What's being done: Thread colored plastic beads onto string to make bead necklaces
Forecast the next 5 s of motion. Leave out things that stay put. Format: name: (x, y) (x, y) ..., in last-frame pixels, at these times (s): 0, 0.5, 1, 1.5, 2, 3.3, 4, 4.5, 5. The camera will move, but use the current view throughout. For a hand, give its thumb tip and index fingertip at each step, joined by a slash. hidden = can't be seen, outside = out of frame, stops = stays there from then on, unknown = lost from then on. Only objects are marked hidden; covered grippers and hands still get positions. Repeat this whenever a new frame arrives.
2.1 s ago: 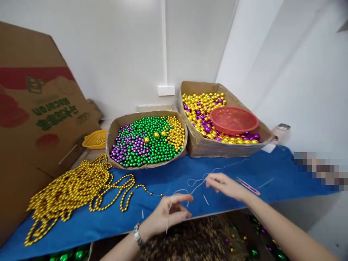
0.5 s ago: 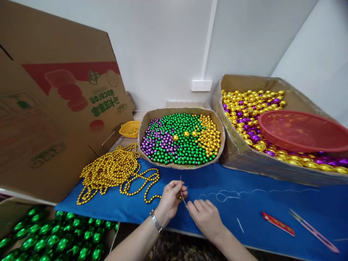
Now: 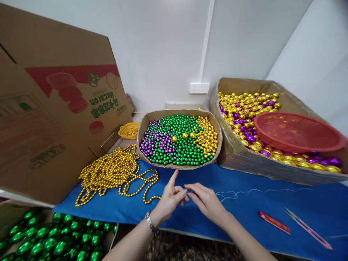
short gold bead strand: (148, 196) (150, 195) (151, 196) (152, 198) (152, 198) (153, 198) (153, 198) (154, 198) (158, 198)
white string: (227, 195) (228, 197) (229, 198) (230, 199) (231, 198) (230, 198) (229, 198) (231, 198) (236, 198)
left hand: (187, 189)/(177, 171) (187, 188)/(188, 192) (191, 191)/(190, 196) (191, 193)/(190, 199) (189, 189)/(189, 190) (193, 196)/(191, 201) (192, 194)/(194, 198) (193, 192)/(193, 198) (196, 200)/(195, 197)
right hand: (191, 193)/(184, 188) (200, 188)/(195, 192) (195, 197)/(190, 198) (195, 193)/(193, 196) (198, 195)/(195, 197) (197, 193)/(194, 197) (195, 196)/(191, 194) (203, 188)/(199, 192) (209, 186)/(206, 184)

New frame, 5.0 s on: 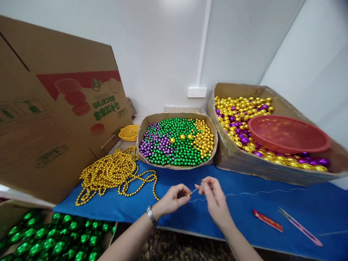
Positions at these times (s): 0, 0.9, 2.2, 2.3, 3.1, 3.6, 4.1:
short gold bead strand: (156, 195) (169, 187) (196, 200) (194, 201) (196, 216) stops
white string: (228, 195) (221, 211) (220, 209) (218, 207) stops
left hand: (192, 197)/(192, 196) (195, 193)/(196, 181) (169, 202)/(168, 201) (161, 202)/(161, 202) (163, 212)/(166, 211) (159, 212)/(160, 211) (158, 211)/(160, 213)
right hand: (204, 184)/(201, 182) (211, 172)/(204, 169) (229, 192)/(238, 202) (233, 200)/(245, 212) (236, 218)/(248, 230) stops

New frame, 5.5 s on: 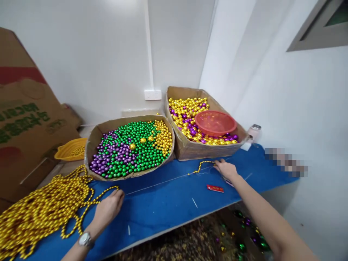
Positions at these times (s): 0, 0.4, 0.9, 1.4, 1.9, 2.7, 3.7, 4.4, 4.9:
short gold bead strand: (202, 164) (208, 164) (208, 164) (208, 164) (208, 164) (208, 164) (204, 178) (199, 168) (199, 169)
long gold bead strand: (43, 210) (40, 214) (26, 224) (22, 224) (27, 223) (97, 194) stops
white string: (160, 183) (164, 180) (156, 182) (152, 183) (151, 182) (180, 182) (232, 161) (236, 212) (242, 210)
pink thread snips: (229, 183) (230, 183) (185, 179) (174, 181) (173, 183) (189, 174) (260, 163) (263, 207) (257, 209)
left hand: (122, 195)/(123, 197) (128, 193)/(128, 197) (124, 194)/(126, 197) (124, 193)/(126, 197) (125, 193)/(127, 196) (128, 196)/(133, 194) (233, 170)/(230, 171) (242, 200)/(240, 204) (246, 201)/(247, 205)
right hand: (215, 168)/(216, 163) (236, 187)/(231, 184) (193, 178)/(189, 176) (177, 183)/(178, 180) (175, 185)/(177, 183) (190, 176)/(191, 171) (254, 151)/(242, 154) (265, 212)/(261, 214) (259, 213)/(254, 214)

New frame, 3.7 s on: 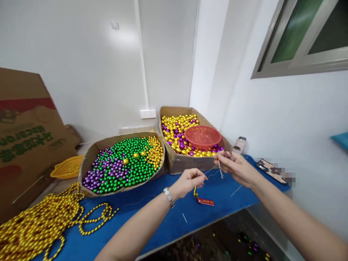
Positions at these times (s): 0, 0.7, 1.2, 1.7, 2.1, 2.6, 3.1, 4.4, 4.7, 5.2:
short gold bead strand: (196, 192) (191, 182) (191, 183) (192, 188) (178, 190) (182, 192) (183, 194) stops
white string: (210, 170) (222, 223) (227, 221) (198, 176) (175, 189) (167, 197) (161, 199) (159, 204) stops
pink thread snips: (220, 167) (241, 214) (238, 218) (230, 196) (225, 203) stops
long beading needle: (236, 191) (236, 191) (236, 191) (236, 191) (238, 190) (241, 190) (215, 181) (162, 207) stops
left hand: (207, 177)/(207, 179) (222, 208)/(222, 213) (226, 209)/(229, 214) (198, 176)/(197, 179) (174, 187)/(174, 190) (164, 198)/(166, 200) (157, 199)/(159, 200) (154, 206)/(157, 204) stops
right hand: (217, 158)/(213, 162) (243, 219)/(242, 223) (238, 221)/(237, 224) (229, 199)/(228, 194) (233, 196)/(232, 190) (239, 194)/(233, 196) (215, 186)/(213, 184) (166, 211)/(161, 210) stops

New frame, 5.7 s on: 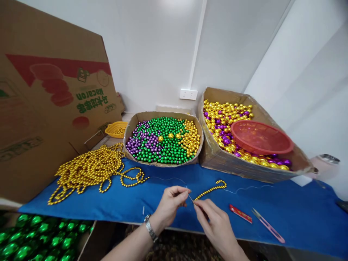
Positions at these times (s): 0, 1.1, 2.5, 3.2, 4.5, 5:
short gold bead strand: (212, 189) (219, 187) (243, 190) (215, 177) (209, 163) (228, 171)
white string: (190, 193) (192, 183) (227, 169) hidden hidden hidden
long beading needle: (192, 199) (194, 184) (229, 93) (156, 91) (146, 92) (169, 135)
left hand: (190, 193)/(189, 193) (191, 179)/(190, 184) (189, 199)/(189, 195) (178, 206)/(178, 206) (165, 182)/(167, 183) (165, 154)/(166, 156)
right hand: (197, 207)/(190, 202) (202, 183)/(197, 183) (231, 120)/(223, 122) (171, 114)/(167, 119) (171, 114)/(165, 118) unknown

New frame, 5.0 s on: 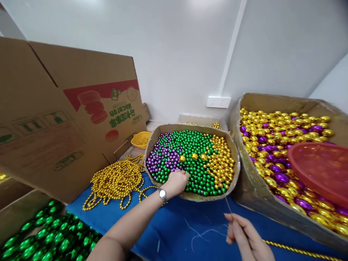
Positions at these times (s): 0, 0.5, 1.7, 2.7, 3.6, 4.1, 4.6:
long beading needle: (192, 176) (208, 199) (198, 203) (202, 204) (223, 203) (232, 204) hidden
green bead: hidden (187, 176) (184, 183) (197, 193) (234, 214) (243, 222) hidden
left hand: (187, 179)/(187, 180) (185, 174)/(186, 172) (181, 179)/(184, 180) (194, 188)/(197, 189) (228, 224)/(240, 220) (219, 201)/(227, 199) (188, 160)/(188, 154)

